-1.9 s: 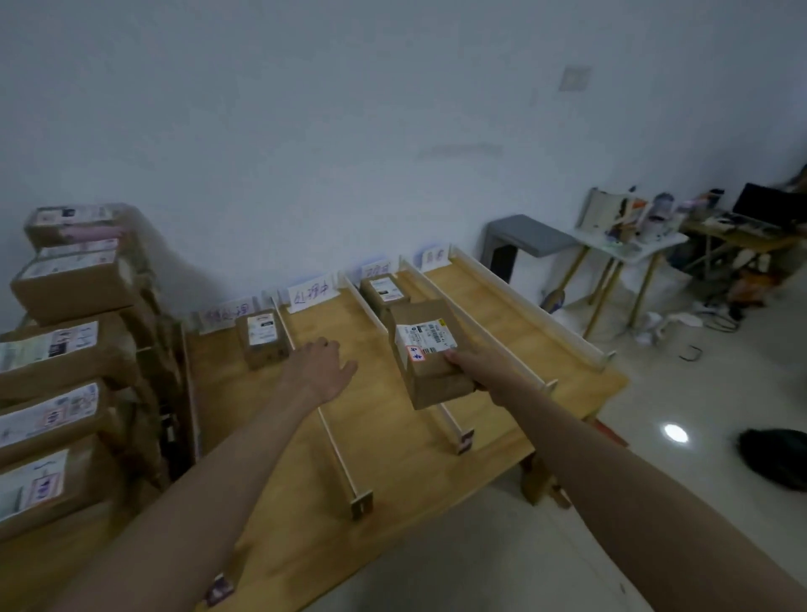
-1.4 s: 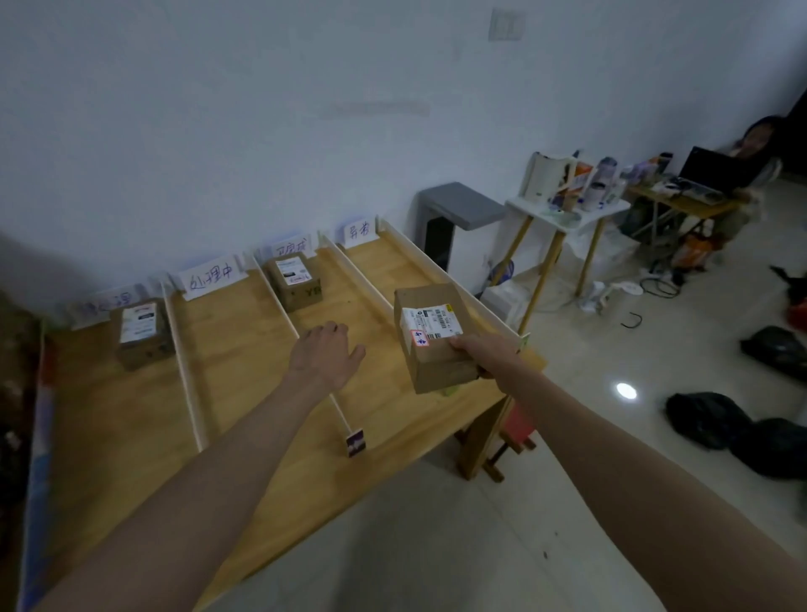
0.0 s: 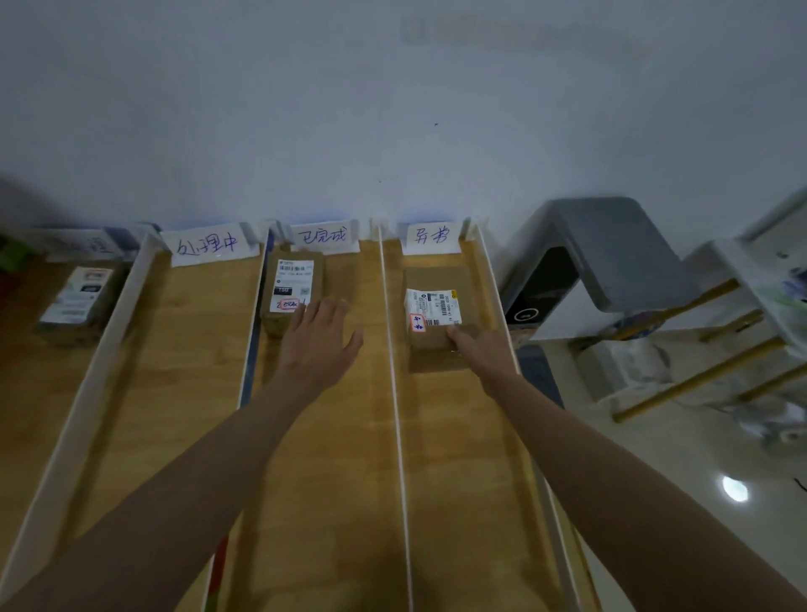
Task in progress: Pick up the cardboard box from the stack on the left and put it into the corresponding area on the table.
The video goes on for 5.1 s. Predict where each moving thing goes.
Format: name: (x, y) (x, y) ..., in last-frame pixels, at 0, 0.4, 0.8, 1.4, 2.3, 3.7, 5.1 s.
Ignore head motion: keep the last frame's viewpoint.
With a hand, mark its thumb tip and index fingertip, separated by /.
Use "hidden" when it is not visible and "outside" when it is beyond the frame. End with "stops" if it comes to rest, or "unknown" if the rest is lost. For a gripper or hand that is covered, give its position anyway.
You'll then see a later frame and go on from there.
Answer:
cardboard box with yellow-marked label: (438, 318) (420, 288) (412, 288) stops
left hand: (358, 330)/(344, 304) (363, 313)/(346, 292) (353, 323)/(337, 308) (284, 340)/(263, 319) outside outside outside
right hand: (447, 324)/(460, 333) (429, 298)/(456, 311) (417, 299)/(440, 314) (374, 295)/(388, 275) outside outside outside

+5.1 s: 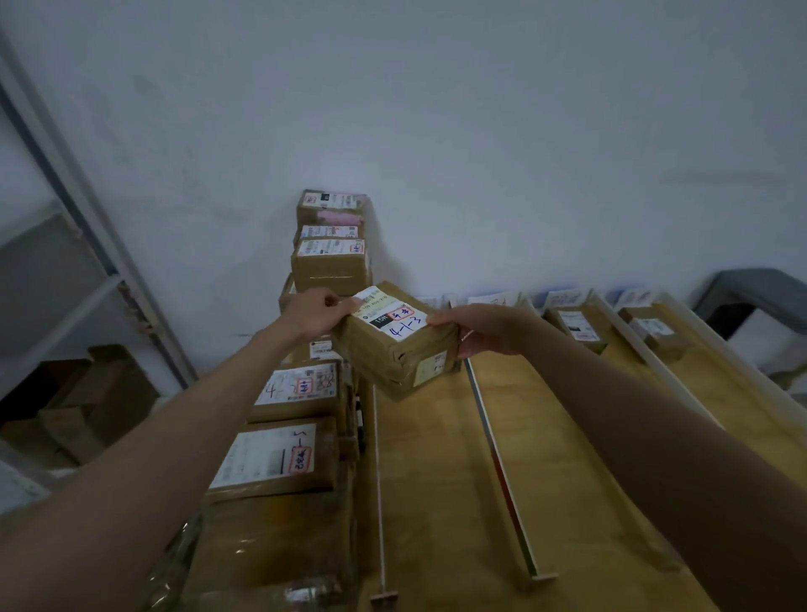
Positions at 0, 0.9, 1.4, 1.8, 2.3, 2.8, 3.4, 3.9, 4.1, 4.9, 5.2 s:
cardboard box marked 4-1-3: (397, 338) (761, 439) outside outside (806, 349) (749, 324) (713, 320) (700, 323) (697, 325) stops
left hand: (361, 294)/(348, 311) (666, 413)/(626, 388) (767, 417)/(723, 392) (758, 381)/(720, 367) (756, 354)/(717, 344) (736, 334)/(703, 328) (703, 342)/(677, 337) (695, 344)/(670, 341) (695, 344)/(670, 340) (693, 343)/(669, 336) (699, 339)/(674, 330)
right hand: (427, 319)/(431, 331) (795, 444)/(798, 460) outside outside outside (770, 326)/(766, 343) (730, 322)/(736, 337) (720, 320)/(723, 337) (715, 322)/(719, 337) (714, 332)/(717, 337) (731, 328)/(731, 329)

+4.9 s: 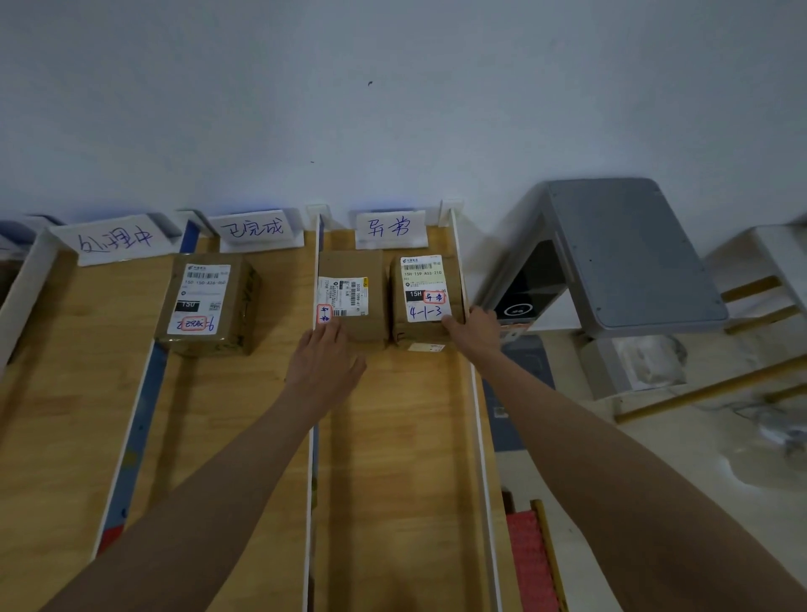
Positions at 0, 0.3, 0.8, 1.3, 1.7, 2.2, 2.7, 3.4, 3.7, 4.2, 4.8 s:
left hand: (361, 352)/(345, 328) (359, 350)/(340, 322) (247, 368)/(227, 346) outside outside unknown
right hand: (442, 315)/(462, 317) (453, 320)/(471, 314) (354, 344)/(377, 315) outside outside outside outside outside outside outside outside

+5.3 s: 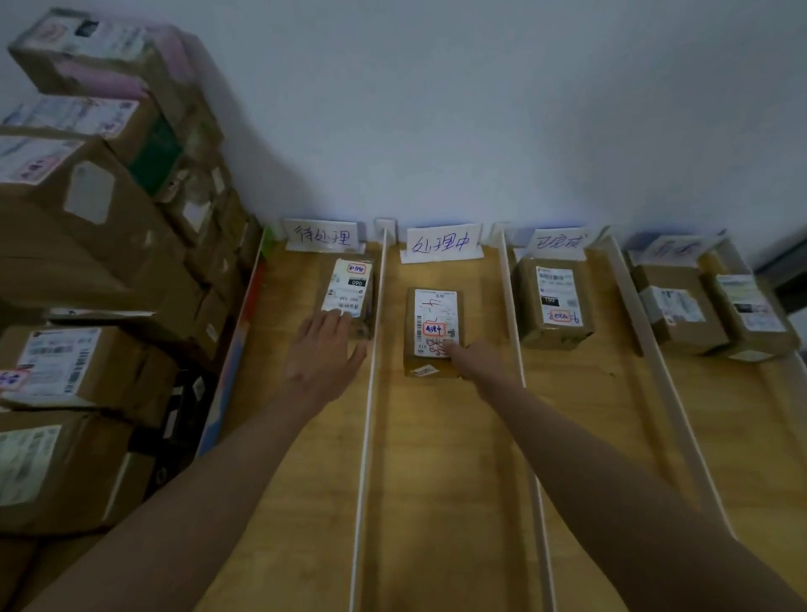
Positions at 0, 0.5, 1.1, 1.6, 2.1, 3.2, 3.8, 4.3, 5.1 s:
small cardboard box with yellow tape: (434, 331) (412, 311) stops
left hand: (364, 340)/(348, 317) (355, 325)/(340, 305) (325, 343)/(308, 317) (224, 460)/(211, 410) outside outside outside outside/(154, 533) outside/(592, 563)
right hand: (444, 341)/(452, 357) (419, 321)/(429, 332) (421, 322)/(438, 312) (361, 435)/(392, 391) outside/(139, 543) outside outside outside outside

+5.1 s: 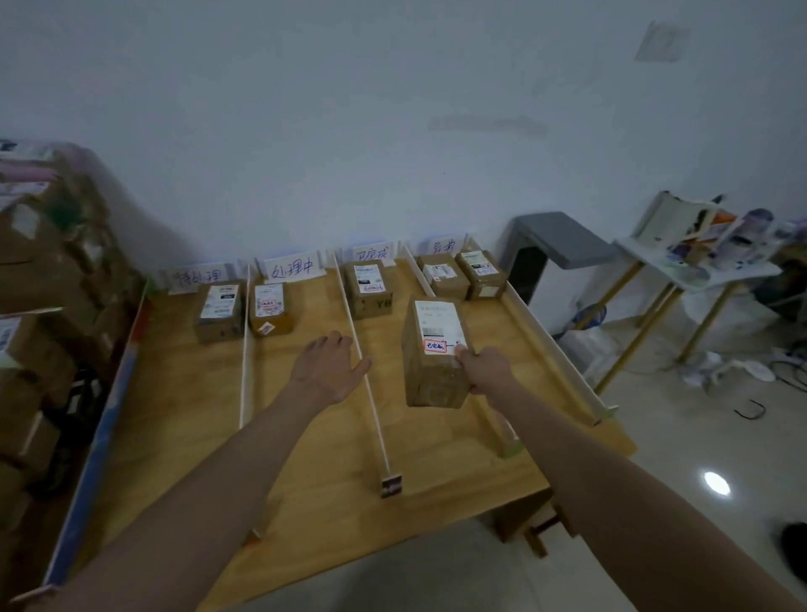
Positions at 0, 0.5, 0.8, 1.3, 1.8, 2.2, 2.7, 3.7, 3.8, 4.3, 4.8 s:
tall cardboard box marked -5: (436, 351) (459, 329) (443, 301) (415, 279) stops
cardboard box with white side sticker: (19, 230) (19, 230) (19, 230) (19, 230) (19, 230) (19, 230) (19, 230) (19, 230) (19, 230) (19, 230) outside
left hand: (370, 354)/(348, 340) (410, 336)/(384, 330) (403, 307)/(383, 303) (386, 282)/(369, 271) (378, 290)/(364, 282) (376, 278)/(362, 273) (313, 324)/(285, 312) outside outside outside outside
right hand: (458, 342)/(465, 361) (480, 318)/(485, 335) (462, 287)/(466, 304) (427, 266)/(432, 280) (417, 276)/(424, 289) (431, 255)/(438, 259) (364, 289)/(368, 266) outside/(41, 332) outside/(33, 319) outside/(32, 232) (2, 180)/(35, 191)

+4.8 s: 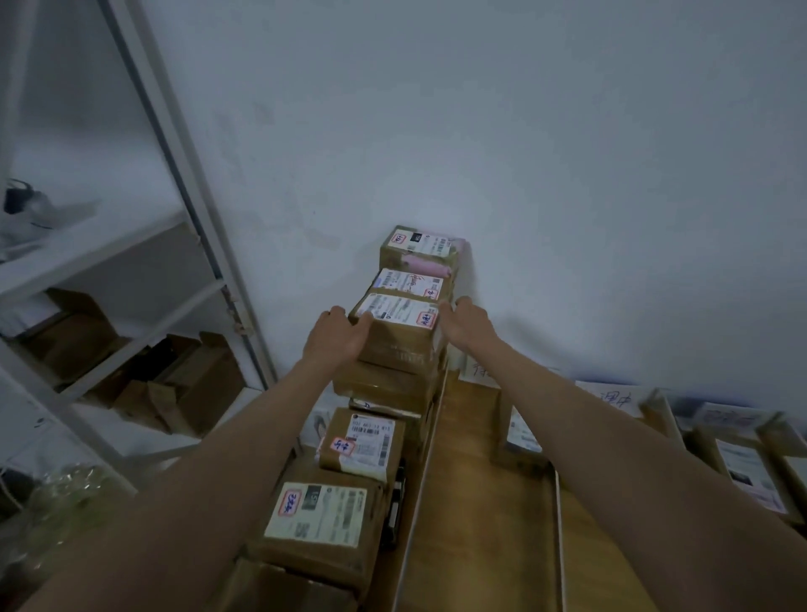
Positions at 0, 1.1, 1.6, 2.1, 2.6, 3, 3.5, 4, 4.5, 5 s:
cardboard box with white side sticker: (397, 328) (414, 375) (520, 485) outside (705, 558) (670, 511) (630, 476) (632, 466) (636, 451) (636, 451)
left hand: (369, 309)/(342, 309) (376, 328)/(366, 336) (452, 482)/(431, 457) (572, 592)/(535, 543) (629, 538)/(594, 513) (622, 510)/(590, 494) (611, 480)/(586, 466) (611, 467)/(589, 454) (577, 473)/(543, 454) outside/(467, 558)
right hand: (444, 298)/(453, 303) (445, 368)/(447, 384) (565, 514)/(547, 530) outside (775, 586)/(757, 600) (725, 520)/(714, 539) (671, 477)/(668, 498) (682, 458)/(681, 475) (671, 468)/(673, 450) (629, 600)/(634, 559)

